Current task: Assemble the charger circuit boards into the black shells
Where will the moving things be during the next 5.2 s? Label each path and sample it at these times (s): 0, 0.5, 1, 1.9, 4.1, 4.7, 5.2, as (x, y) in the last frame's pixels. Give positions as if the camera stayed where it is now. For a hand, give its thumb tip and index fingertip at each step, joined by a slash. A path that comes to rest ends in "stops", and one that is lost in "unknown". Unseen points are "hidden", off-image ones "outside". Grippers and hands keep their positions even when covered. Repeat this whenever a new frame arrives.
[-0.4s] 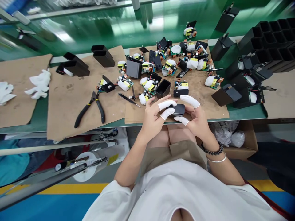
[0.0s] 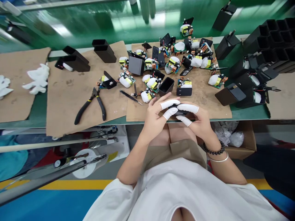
black charger shell with circuit board: (179, 110) (174, 110) (185, 103) (182, 109) (161, 135) (193, 8) (189, 3)
green circuit board with white pad: (186, 29) (186, 29) (186, 29) (186, 29) (186, 29) (186, 29) (85, 23)
left hand: (175, 108)/(180, 103) (174, 115)/(177, 101) (156, 109)/(154, 94) (176, 107)/(180, 100) (160, 117)/(173, 129) (90, 15)/(86, 17) (94, 35)/(83, 29)
right hand: (177, 117)/(175, 107) (178, 116)/(173, 110) (181, 113)/(181, 105) (179, 114)/(178, 108) (177, 143)/(186, 129) (196, 19)/(200, 2) unknown

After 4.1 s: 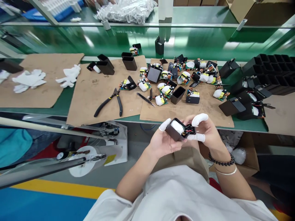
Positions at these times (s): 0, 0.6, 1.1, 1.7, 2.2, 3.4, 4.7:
black charger shell with circuit board: (177, 130) (204, 42) (203, 40) (203, 36) stops
black charger shell: (177, 95) (177, 95) (177, 95) (177, 95) (177, 95) (187, 110) (206, 131)
green circuit board with white pad: (135, 50) (135, 50) (120, 48) (178, 87) (208, 108) (219, 109) (229, 141)
left hand: (173, 118)/(183, 130) (126, 37)/(123, 38) (122, 49)/(114, 44) (177, 96)/(173, 73) (202, 108)/(194, 94) (186, 123)/(186, 100) (202, 140)/(228, 120)
right hand: (189, 139)/(196, 129) (206, 48)/(209, 38) unknown

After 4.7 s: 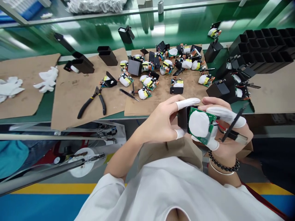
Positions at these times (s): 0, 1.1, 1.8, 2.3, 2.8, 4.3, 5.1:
black charger shell: (184, 118) (184, 120) (183, 120) (181, 123) (181, 123) (175, 105) (175, 105)
green circuit board with white pad: (201, 125) hidden (200, 126) (195, 128) (188, 123) hidden hidden
left hand: (181, 128)/(202, 104) (184, 133)/(204, 104) (187, 134)/(203, 108) (184, 134)/(200, 112) (181, 137)/(192, 116) (154, 118)/(150, 103) (171, 100)/(174, 94)

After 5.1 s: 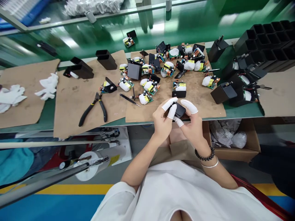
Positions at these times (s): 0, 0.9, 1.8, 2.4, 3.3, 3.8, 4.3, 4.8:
black charger shell: (178, 110) (177, 110) (178, 108) (176, 110) (172, 139) (166, 157) (168, 134) (173, 123)
green circuit board with white pad: hidden hidden hidden hidden (178, 138) (167, 156) (170, 131) hidden
circuit board with black plug cap: (130, 41) (112, 36) (122, 24) (159, 71) stops
left hand: (174, 105)/(177, 99) (117, 35)/(110, 29) (127, 38)/(117, 18) (176, 123)/(167, 98) (178, 154)/(179, 128) (159, 179)/(175, 147) (170, 152)/(173, 124) (175, 131)/(166, 114)
right hand: (175, 117)/(178, 101) (176, 115)/(174, 104) (174, 111)/(176, 103) (176, 116)/(186, 95) (176, 122)/(174, 114) (176, 153)/(170, 140) (179, 130)/(182, 111) (181, 118)/(169, 121)

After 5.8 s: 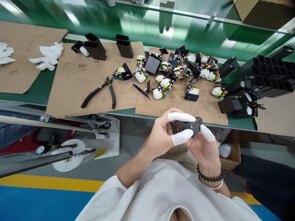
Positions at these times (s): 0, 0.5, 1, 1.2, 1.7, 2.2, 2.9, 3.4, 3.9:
black charger shell: (187, 127) (192, 128) (194, 128) (196, 126) (196, 125) (198, 127) (201, 130) (192, 128) (196, 128)
left hand: (193, 134)/(194, 123) (199, 133)/(196, 126) (195, 123)/(196, 115) (185, 104)/(182, 102) (205, 126)/(206, 121) (205, 130)/(202, 124) (198, 122)/(198, 112) (192, 102)/(191, 112) (206, 136)/(209, 121)
right hand: (196, 124)/(186, 120) (196, 129)/(189, 117) (203, 127)/(194, 120) (205, 123)/(193, 118) (204, 124)/(195, 117) (203, 128)/(197, 117) (207, 128)/(195, 117) (202, 127)/(193, 119) (205, 125)/(198, 121)

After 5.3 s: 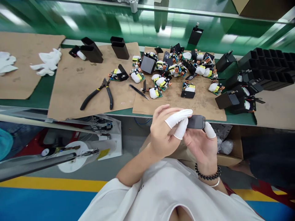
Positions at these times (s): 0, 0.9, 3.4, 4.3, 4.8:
black charger shell: (193, 122) (195, 120) (161, 12) stops
circuit board with white pad and yellow transformer: (187, 55) (187, 55) hidden (190, 107) (191, 107)
left hand: (183, 119)/(191, 115) (190, 143)/(201, 143) (176, 108)/(179, 106) (172, 103)/(172, 102) (160, 104)/(162, 102)
right hand: (204, 120)/(193, 115) (203, 118)/(186, 118) unknown

